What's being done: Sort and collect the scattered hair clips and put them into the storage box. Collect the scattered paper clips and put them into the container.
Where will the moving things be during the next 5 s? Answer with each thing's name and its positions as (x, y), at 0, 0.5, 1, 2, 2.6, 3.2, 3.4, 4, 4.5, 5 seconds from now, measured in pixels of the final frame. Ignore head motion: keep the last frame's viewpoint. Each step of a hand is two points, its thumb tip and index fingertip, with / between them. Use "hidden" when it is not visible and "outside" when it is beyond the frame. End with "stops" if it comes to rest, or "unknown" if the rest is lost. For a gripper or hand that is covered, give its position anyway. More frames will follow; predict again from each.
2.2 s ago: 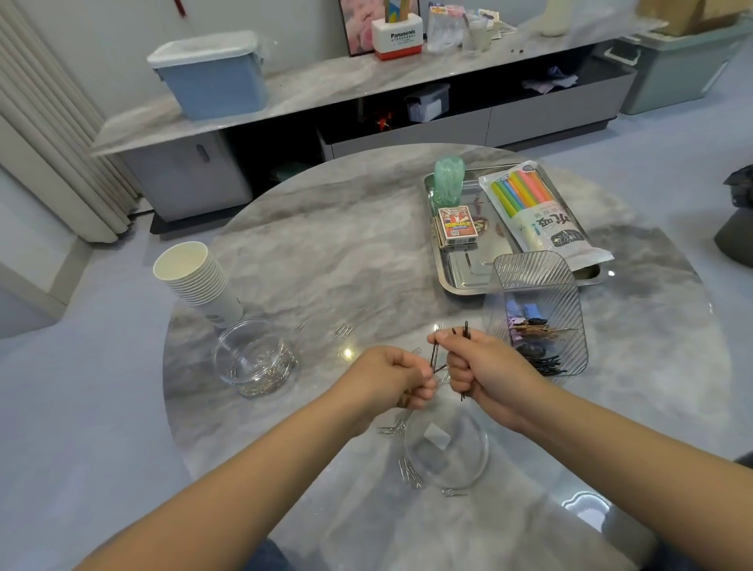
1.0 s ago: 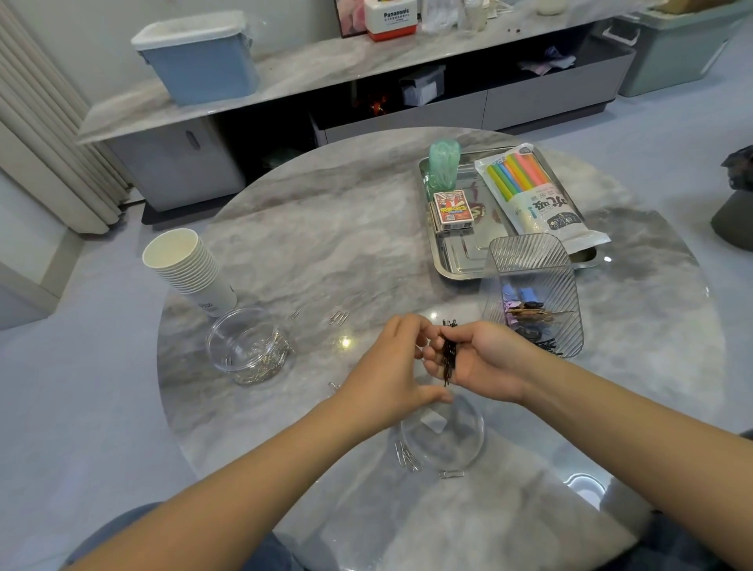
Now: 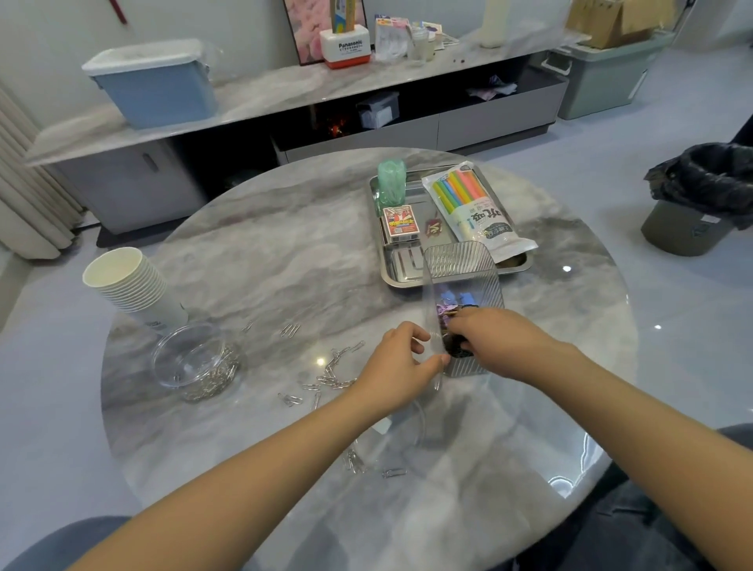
clear round plastic lid with white label: (388, 431) (388, 431) (388, 431) (425, 415) (433, 433) (429, 421) (427, 417) (423, 405) stops
pile of silver paper clips: (328, 376) (328, 376) (328, 376) (328, 376) (348, 392) (334, 385) (326, 379) (306, 374) (308, 368) (324, 364)
left hand: (447, 353)/(430, 336) (430, 331)/(427, 328) (334, 436)/(335, 352) (397, 483)/(402, 463) (359, 413)/(354, 400) (346, 376)/(343, 329) (347, 394)/(334, 334) (303, 326)/(274, 299) (317, 342)/(316, 313) (332, 365)/(349, 339)
right hand: (467, 335)/(455, 333) (453, 315)/(438, 317) (384, 377)/(369, 355) (442, 370)/(436, 362) (449, 400)/(445, 383) (377, 412)/(376, 376) (376, 406)/(393, 378) (335, 387)/(336, 338) (323, 370)/(350, 330) (338, 370)/(372, 335)

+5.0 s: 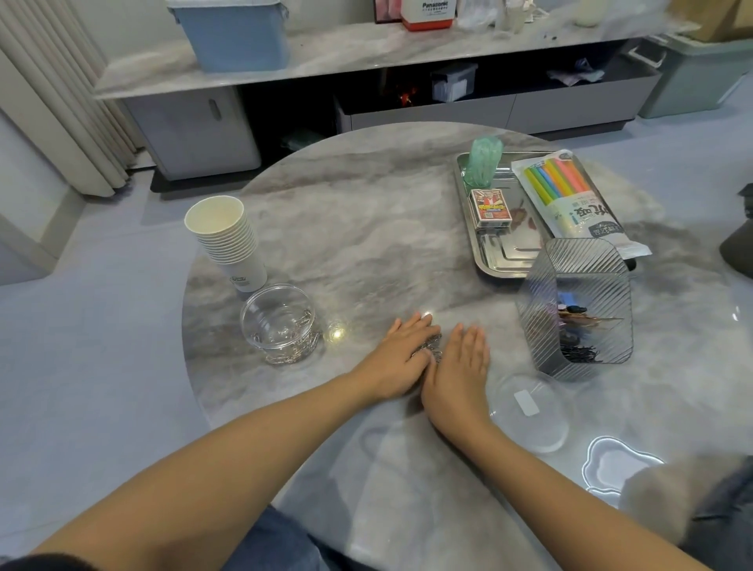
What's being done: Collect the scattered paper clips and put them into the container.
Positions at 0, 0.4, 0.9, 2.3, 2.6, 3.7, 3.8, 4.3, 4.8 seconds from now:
clear round paper clip container: (282, 324) (282, 324) (278, 318) (372, 339) (366, 332) (374, 328) stops
pile of silver paper clips: (433, 348) (406, 354) (397, 366) (438, 388) (438, 388) (438, 388) (438, 388) (430, 385) (452, 418)
left hand: (426, 349)/(437, 324) (388, 331)/(397, 309) (325, 324)/(296, 280) (369, 371)/(348, 278) (366, 360)/(339, 273) (377, 356)/(351, 273) stops
right hand: (432, 355)/(462, 323) (419, 359)/(420, 322) (373, 367)/(381, 335) (359, 311)/(358, 314) (405, 311)/(389, 304) (383, 314)/(382, 315) (392, 309)/(390, 307) (420, 380)/(424, 373) (422, 351)/(423, 357)

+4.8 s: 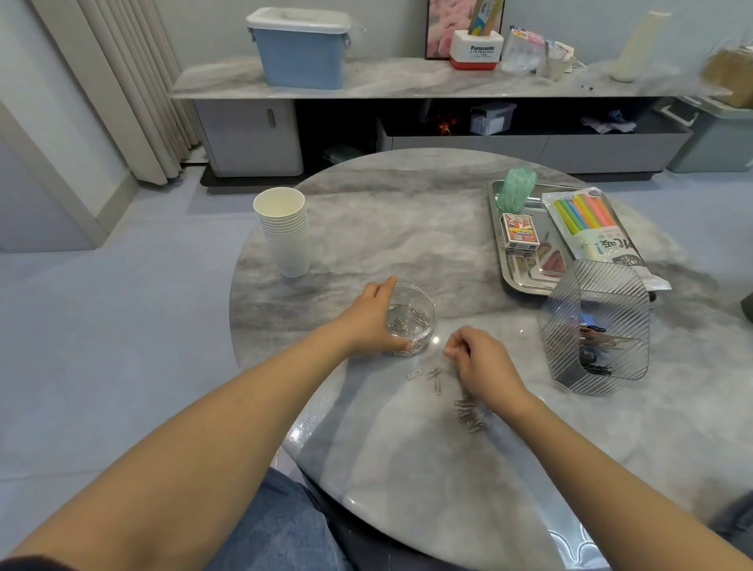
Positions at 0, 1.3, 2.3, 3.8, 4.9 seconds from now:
clear round paper clip container: (408, 320) (410, 320) (407, 321) (439, 332) (439, 332)
pile of silver paper clips: (468, 412) (468, 412) (468, 412) (462, 395) (470, 393)
left hand: (410, 344)/(393, 271) (413, 345)/(394, 270) (410, 344)/(394, 270) (440, 362)/(428, 281) (440, 361)/(427, 280)
right hand: (447, 348)/(449, 352) (432, 377)/(437, 375) (418, 309)/(412, 302) (462, 392)/(462, 385) (474, 403)/(485, 373)

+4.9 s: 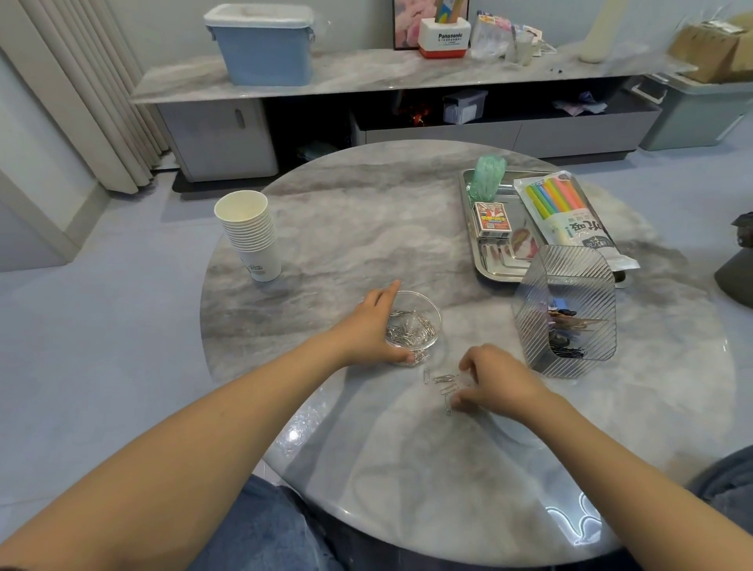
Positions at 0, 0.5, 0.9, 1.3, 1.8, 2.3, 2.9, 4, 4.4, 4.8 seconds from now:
clear round paper clip container: (412, 327) (413, 327) (411, 328) (411, 327) (411, 327) (410, 328) (413, 327) (410, 327) (410, 328) (429, 338)
pile of silver paper clips: (447, 385) (446, 389) (441, 386) (446, 380) (447, 388) (421, 326) hidden hidden hidden hidden
left hand: (414, 355)/(397, 275) (414, 356)/(398, 277) (414, 356)/(397, 276) (413, 357)/(396, 276) (413, 357)/(396, 277) (413, 356)/(396, 277) (414, 356)/(397, 278) (413, 355)/(396, 275) (414, 357)/(396, 275) (429, 369)/(416, 281)
right hand: (451, 395)/(461, 364) (463, 391)/(465, 396) (417, 309)/(419, 308) (441, 397)/(441, 370) (441, 390)/(447, 392) (419, 322)/(426, 320) (450, 401)/(448, 394) (426, 371)/(432, 374) (431, 327)/(436, 327) (471, 357)/(473, 331)

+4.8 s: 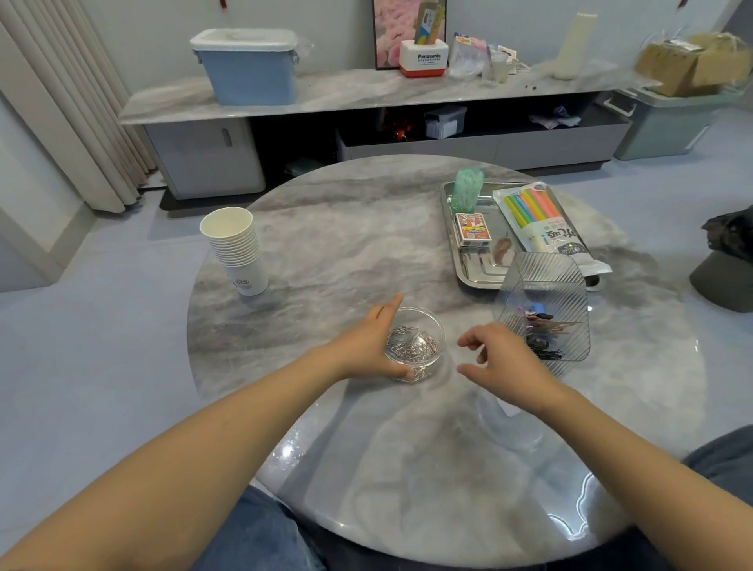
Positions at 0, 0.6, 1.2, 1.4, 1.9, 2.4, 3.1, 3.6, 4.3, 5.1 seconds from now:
clear round plastic lid with white label: (512, 416) (512, 416) (448, 338) (433, 359) (429, 366) (444, 367) (442, 372) (442, 375) (441, 376) (450, 332)
clear round paper clip container: (413, 345) (428, 366) (423, 376) (422, 376) (425, 381) (437, 384) (434, 387) (436, 389) (439, 393) (429, 358)
left hand: (414, 375)/(399, 290) (432, 400)/(414, 306) (432, 410)/(405, 319) (429, 410)/(398, 318) (436, 415)/(416, 329) (449, 415)/(446, 337) (450, 418)/(447, 342) (451, 421)/(447, 346) (424, 347)/(434, 353) (411, 326)/(439, 341)
right hand: (453, 362)/(455, 337) (484, 422)/(458, 355) (451, 368)/(482, 329) (442, 397)/(460, 353) (428, 408)/(412, 326) (452, 410)/(422, 325) (440, 413)/(430, 327) (448, 420)/(425, 328) (453, 422)/(426, 330) (444, 366)/(449, 295)

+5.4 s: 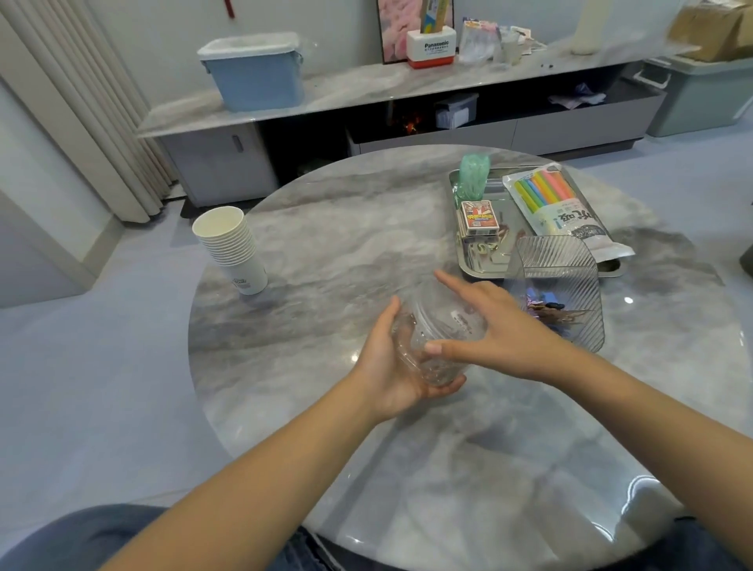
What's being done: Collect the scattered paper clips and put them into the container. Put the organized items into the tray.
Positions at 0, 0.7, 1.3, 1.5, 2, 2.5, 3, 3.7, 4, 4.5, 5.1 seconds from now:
clear round plastic lid with white label: (448, 317) (465, 334) (456, 336) (454, 339) (447, 329) (457, 303) (505, 178) (510, 174) (500, 166) (488, 165) (490, 176)
clear round paper clip container: (428, 343) (428, 354) (431, 354) (428, 355) (423, 347) (432, 326) (495, 205) (507, 193) (496, 187) (486, 184) (486, 191)
green translucent toothpick holder: (472, 177) (472, 177) (472, 177) (472, 177) (472, 177) (472, 177) (472, 177) (480, 168) (463, 148) (465, 132) (486, 145)
left hand: (400, 296)/(454, 318) (405, 305)/(441, 331) (407, 303)/(447, 319) (409, 302)/(441, 319) (406, 298)/(435, 310) (410, 275)/(444, 285) (465, 186)/(479, 201) (484, 177)/(481, 147) (467, 154)/(464, 122) (470, 139)/(463, 105) (493, 154)/(484, 116)
right hand: (429, 349)/(430, 265) (457, 386)/(433, 289) (443, 374)/(432, 286) (450, 348)/(446, 277) (442, 374)/(430, 280) (443, 338)/(440, 255) (486, 199)/(504, 144) (498, 192)/(518, 146) (489, 181)/(507, 154) (485, 185)/(493, 163) (499, 194)/(517, 161)

